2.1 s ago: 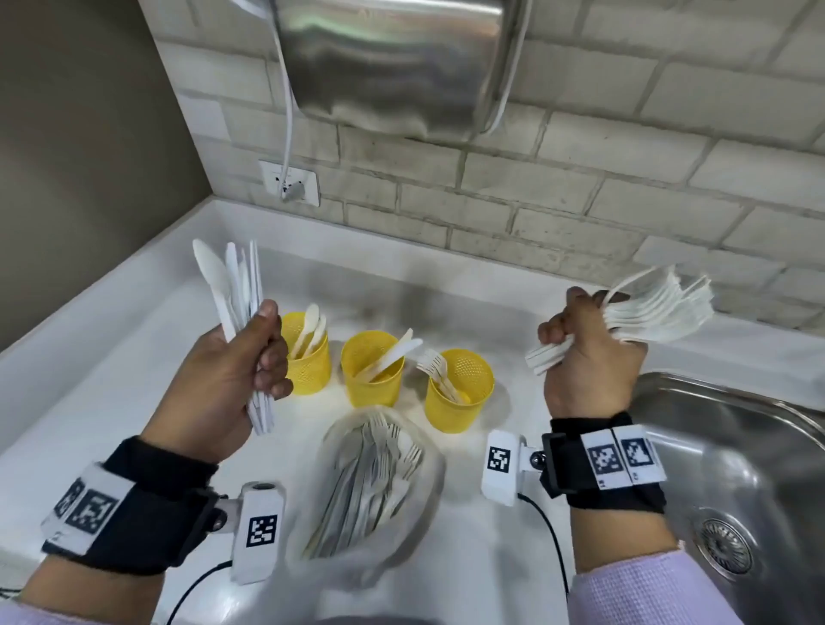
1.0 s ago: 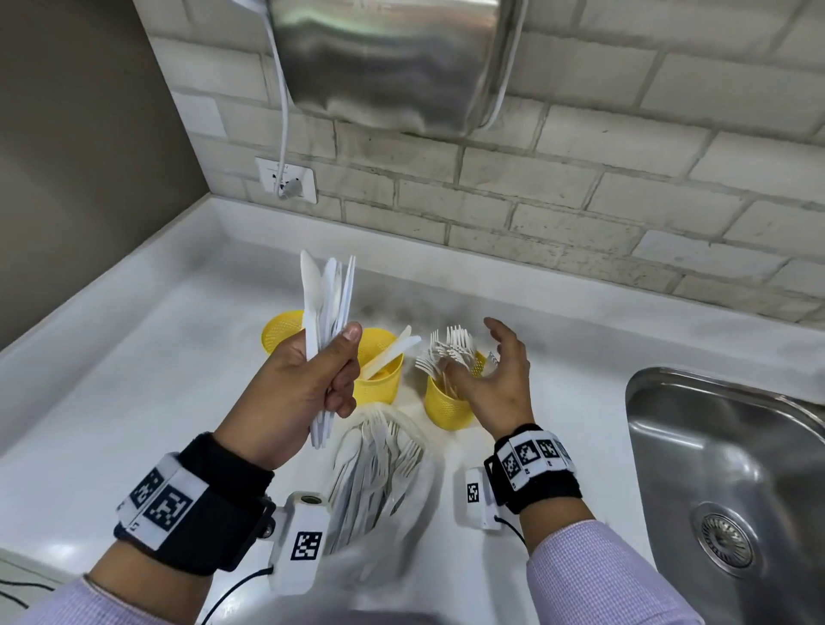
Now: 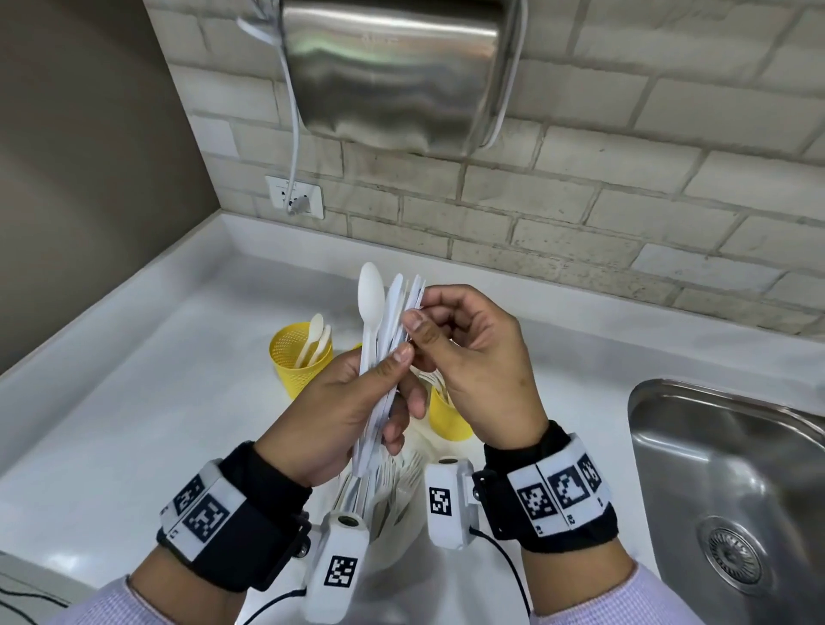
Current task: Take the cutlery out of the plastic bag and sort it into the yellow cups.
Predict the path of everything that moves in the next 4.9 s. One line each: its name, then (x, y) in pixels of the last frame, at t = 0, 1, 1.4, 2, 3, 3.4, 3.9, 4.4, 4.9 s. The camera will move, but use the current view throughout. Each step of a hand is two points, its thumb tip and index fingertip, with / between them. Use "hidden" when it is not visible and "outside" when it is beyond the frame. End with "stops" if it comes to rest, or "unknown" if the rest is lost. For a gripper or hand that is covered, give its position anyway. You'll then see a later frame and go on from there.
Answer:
small bunch of white spoons and knives: (383, 350) (384, 353) (379, 355) (385, 355) (378, 359) (390, 359) (397, 358) (399, 349) (400, 341)
bunch of white plastic knives: hidden (425, 349) (469, 339) (459, 359) (554, 333) (502, 320) (498, 325) (509, 328) (529, 306)
left hand: (412, 346)/(427, 385) (409, 349)/(432, 372) (402, 346)/(424, 376) (411, 350)/(423, 380) (399, 341)/(451, 372) (414, 347)/(459, 377) (422, 345)/(451, 380) (424, 354)/(456, 383) (421, 346)/(454, 352)
right hand: (405, 319)/(415, 304) (425, 318)/(423, 317) (518, 280)/(481, 297) (417, 312)/(426, 328) (590, 281)/(578, 293) (471, 283)/(461, 295) (462, 291)/(459, 303) (506, 294)/(479, 304) (506, 267)/(490, 279)

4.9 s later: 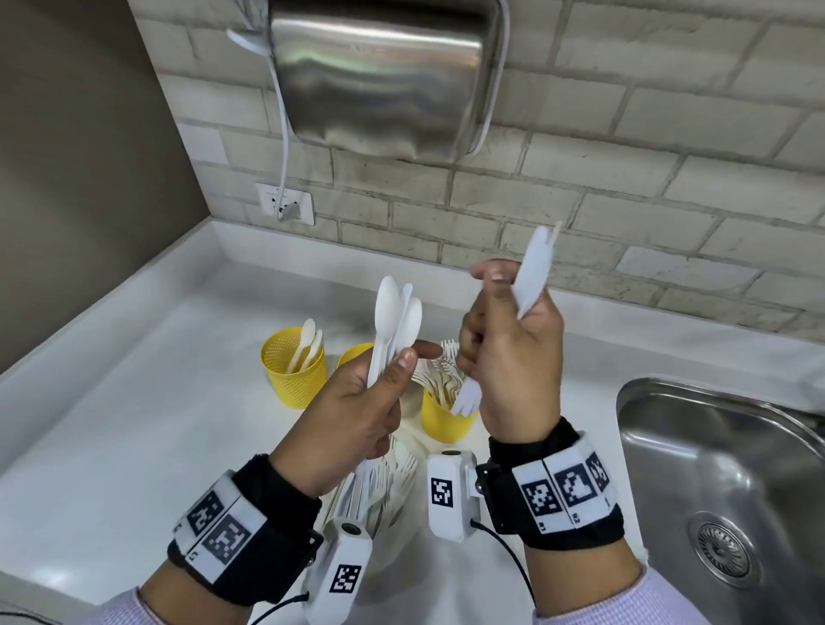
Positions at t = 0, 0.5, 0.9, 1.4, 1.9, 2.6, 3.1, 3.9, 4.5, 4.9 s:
small bunch of white spoons and knives: (391, 343) (400, 348) (406, 354) (396, 345) (375, 333) (383, 331) (397, 322) (396, 321) (389, 333) (388, 332)
bunch of white plastic knives: (516, 307) (508, 308) (492, 312) (575, 313) (446, 310) (463, 304) (510, 320) (475, 311) (451, 313) (427, 310)
left hand: (411, 347)/(444, 352) (412, 366)/(432, 349) (418, 366)/(426, 353) (411, 365)/(401, 354) (391, 355)/(375, 338) (393, 356)/(375, 346) (390, 357)/(379, 363) (387, 367)/(412, 357) (404, 347)/(403, 356) (402, 355)/(395, 357)
right hand: (493, 269)/(478, 281) (460, 283)/(454, 286) (458, 284)/(434, 308) (578, 272)/(546, 293) (400, 322)/(407, 326) (412, 312)/(419, 338) (502, 281)/(480, 307) (439, 287)/(433, 282) (410, 313)/(411, 326) (397, 315)/(397, 325)

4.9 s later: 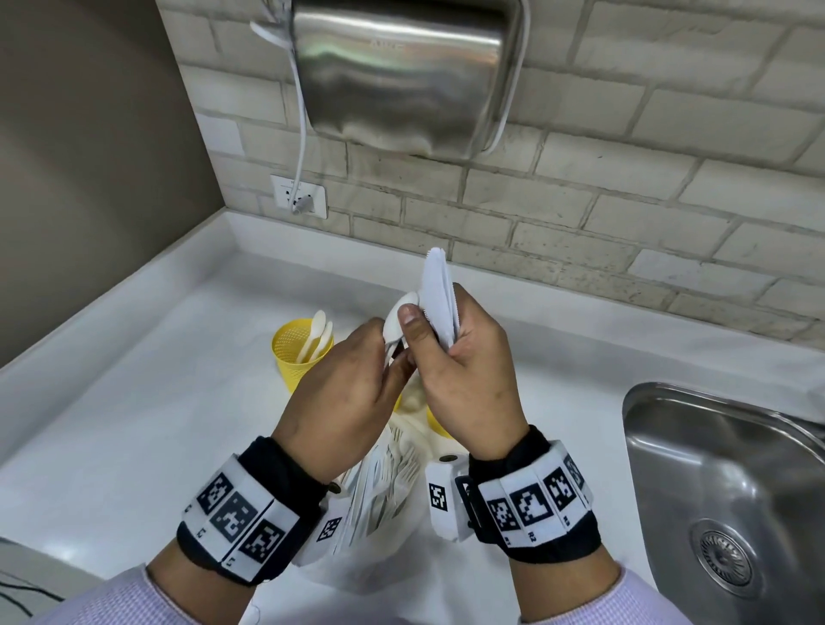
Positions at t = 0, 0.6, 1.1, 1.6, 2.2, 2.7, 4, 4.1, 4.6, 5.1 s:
small bunch of white spoons and knives: (400, 323) (368, 332) (279, 288) (307, 327) stops
bunch of white plastic knives: (440, 303) (422, 315) (507, 325) (470, 295) (409, 281) (375, 342) stops
clear plastic bag: (383, 505) (383, 505) (383, 505) (383, 505) (383, 505) (383, 505) (383, 505) (383, 505) (363, 504) (348, 522)
left hand: (413, 346)/(405, 349) (379, 347)/(373, 309) (288, 287)/(277, 245) (311, 327)/(299, 290) (303, 376)/(317, 358) (291, 381)/(314, 359) (298, 359)/(315, 349) (301, 351)/(312, 341) (348, 502)/(348, 503) (335, 506)/(315, 510)
right hand: (409, 307)/(409, 317) (395, 318)/(401, 310) (482, 295)/(492, 331) (445, 267)/(443, 294) (383, 260)/(379, 274) (351, 317)/(369, 288) (378, 381)/(372, 378) (380, 383)/(374, 385) (365, 516)/(364, 517) (371, 516)/(404, 550)

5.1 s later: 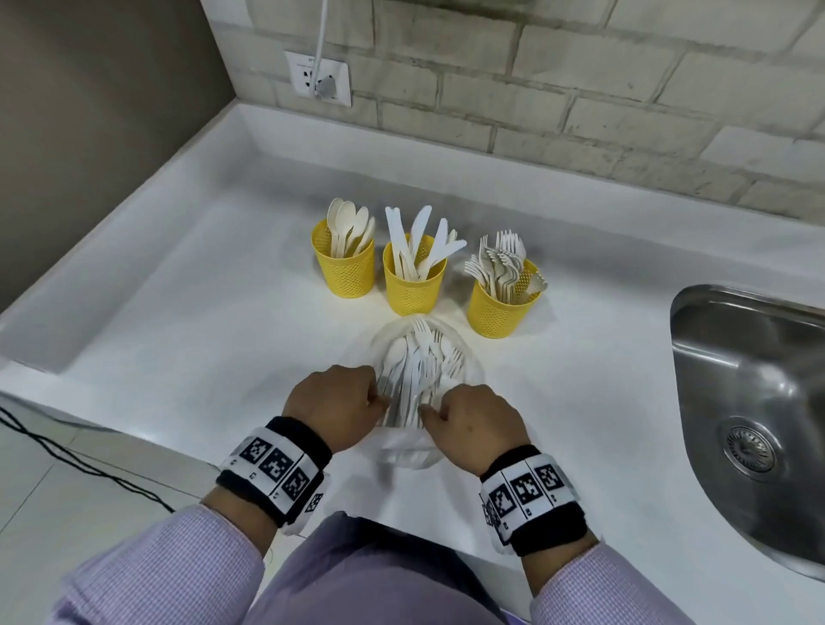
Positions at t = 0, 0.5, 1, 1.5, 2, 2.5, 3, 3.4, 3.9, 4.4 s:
clear plastic bag: (410, 402) (419, 466) stops
left hand: (386, 396)/(366, 400) (411, 392)/(372, 370) (410, 403)/(370, 365) (399, 391)/(366, 368) (406, 388)/(374, 368) (404, 392)/(383, 373) (413, 392)/(409, 377) (434, 417)/(431, 377) (426, 392)/(402, 359) (424, 386)/(395, 347)
right hand: (422, 404)/(455, 433) (429, 408)/(456, 388) (414, 403)/(441, 381) (411, 403)/(442, 377) (417, 392)/(439, 374) (419, 392)/(435, 376) (428, 391)/(436, 376) (431, 392)/(433, 380) (426, 393)/(437, 404) (444, 364)/(441, 344)

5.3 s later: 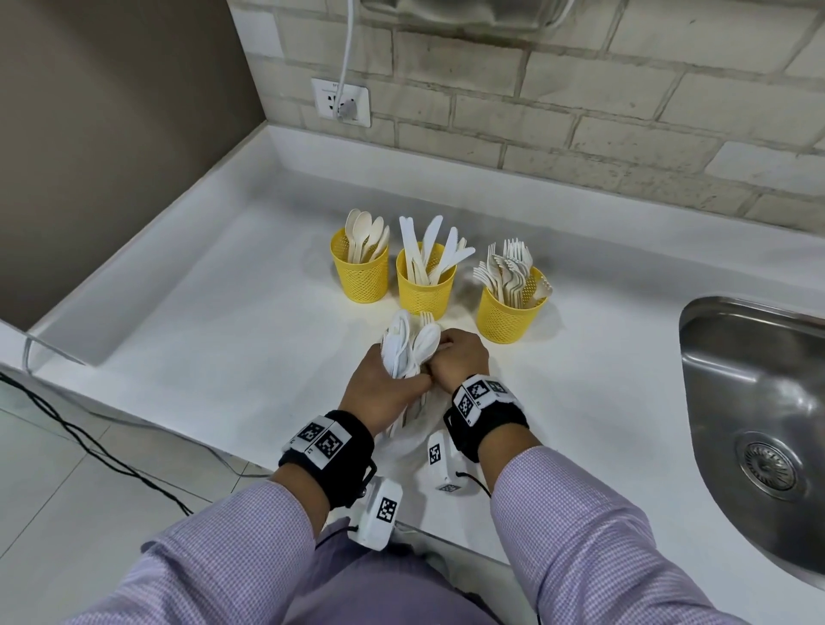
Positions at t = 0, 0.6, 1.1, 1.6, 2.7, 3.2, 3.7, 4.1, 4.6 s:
large bunch of mixed white cutlery: (407, 352) (404, 340) (414, 339) (414, 329) (433, 339) (412, 316) (419, 322) (391, 289) (354, 262)
left hand: (421, 384)/(424, 361) (432, 368)/(421, 330) (441, 369)/(433, 334) (444, 353)/(438, 329) (472, 366)/(457, 351) (449, 327)/(440, 320) (444, 334)/(437, 321) (415, 306)/(412, 295) (382, 283)/(377, 274)
right hand: (436, 353)/(425, 350) (426, 337)/(427, 333) (434, 347)/(430, 346) (433, 342)/(417, 337) (407, 400)/(396, 373) (422, 390)/(400, 353) (408, 379)/(389, 332) (391, 357)/(377, 325) (383, 283)/(396, 236)

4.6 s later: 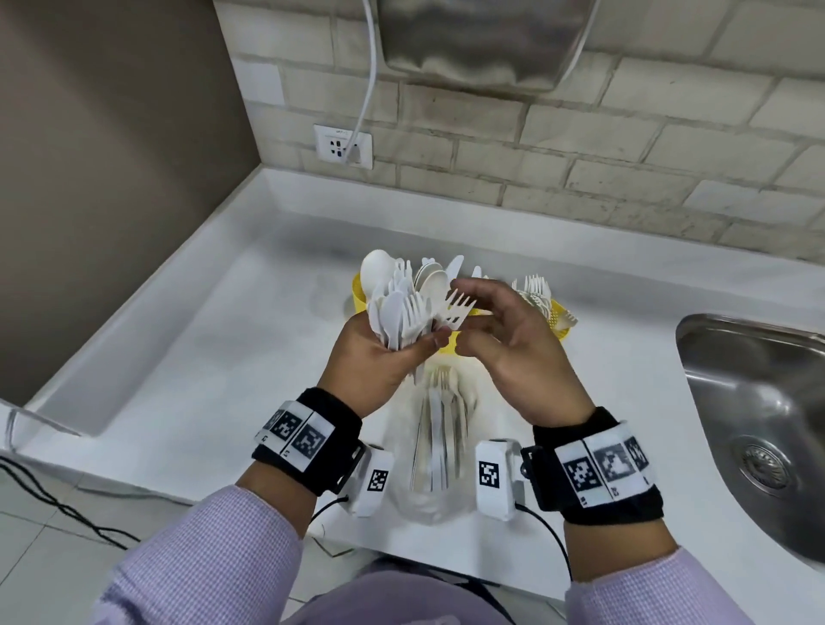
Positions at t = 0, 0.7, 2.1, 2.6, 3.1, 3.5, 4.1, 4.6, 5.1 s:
large bunch of mixed white cutlery: (410, 312) (386, 299) (389, 261) (376, 257) (393, 262) (401, 266) (423, 275) (422, 270) (406, 265)
white plastic spoon: hidden hidden hidden hidden (420, 248) (436, 239) (558, 190) (549, 202) (488, 225)
left hand: (441, 332)/(433, 322) (397, 313)/(397, 302) (416, 278)/(410, 264) (415, 270)/(404, 277) (421, 285)/(407, 285) (429, 282)/(417, 266) (434, 292)/(427, 290) (442, 298)/(439, 284) (450, 298)/(441, 297)
right hand: (452, 333)/(453, 285) (439, 315)/(440, 289) (433, 275)/(424, 251) (454, 281)/(438, 241) (436, 247)/(439, 232) (450, 230)/(452, 226) (597, 174)/(603, 165) (531, 202)/(522, 188) (451, 234)/(433, 222)

